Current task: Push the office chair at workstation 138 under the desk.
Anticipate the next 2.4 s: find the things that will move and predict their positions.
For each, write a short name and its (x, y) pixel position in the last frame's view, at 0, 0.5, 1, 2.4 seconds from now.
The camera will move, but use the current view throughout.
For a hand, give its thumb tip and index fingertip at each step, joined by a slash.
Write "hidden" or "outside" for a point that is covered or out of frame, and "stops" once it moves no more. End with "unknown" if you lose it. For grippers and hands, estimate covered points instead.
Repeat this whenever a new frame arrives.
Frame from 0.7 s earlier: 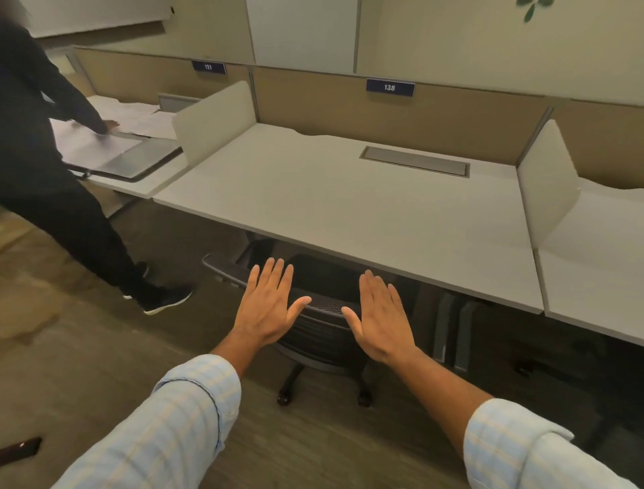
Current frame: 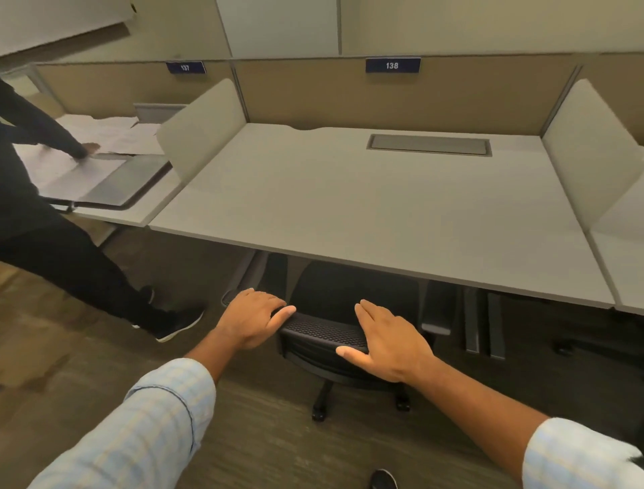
black mesh office chair: (332, 343) (318, 329) (320, 304) (326, 280)
left hand: (293, 304)/(284, 311) (293, 288)/(281, 303) (303, 266)/(285, 283) (315, 245)/(296, 263)
right hand: (339, 346)/(357, 302) (337, 329)/(370, 325) (348, 298)/(374, 288) (360, 269)/(385, 262)

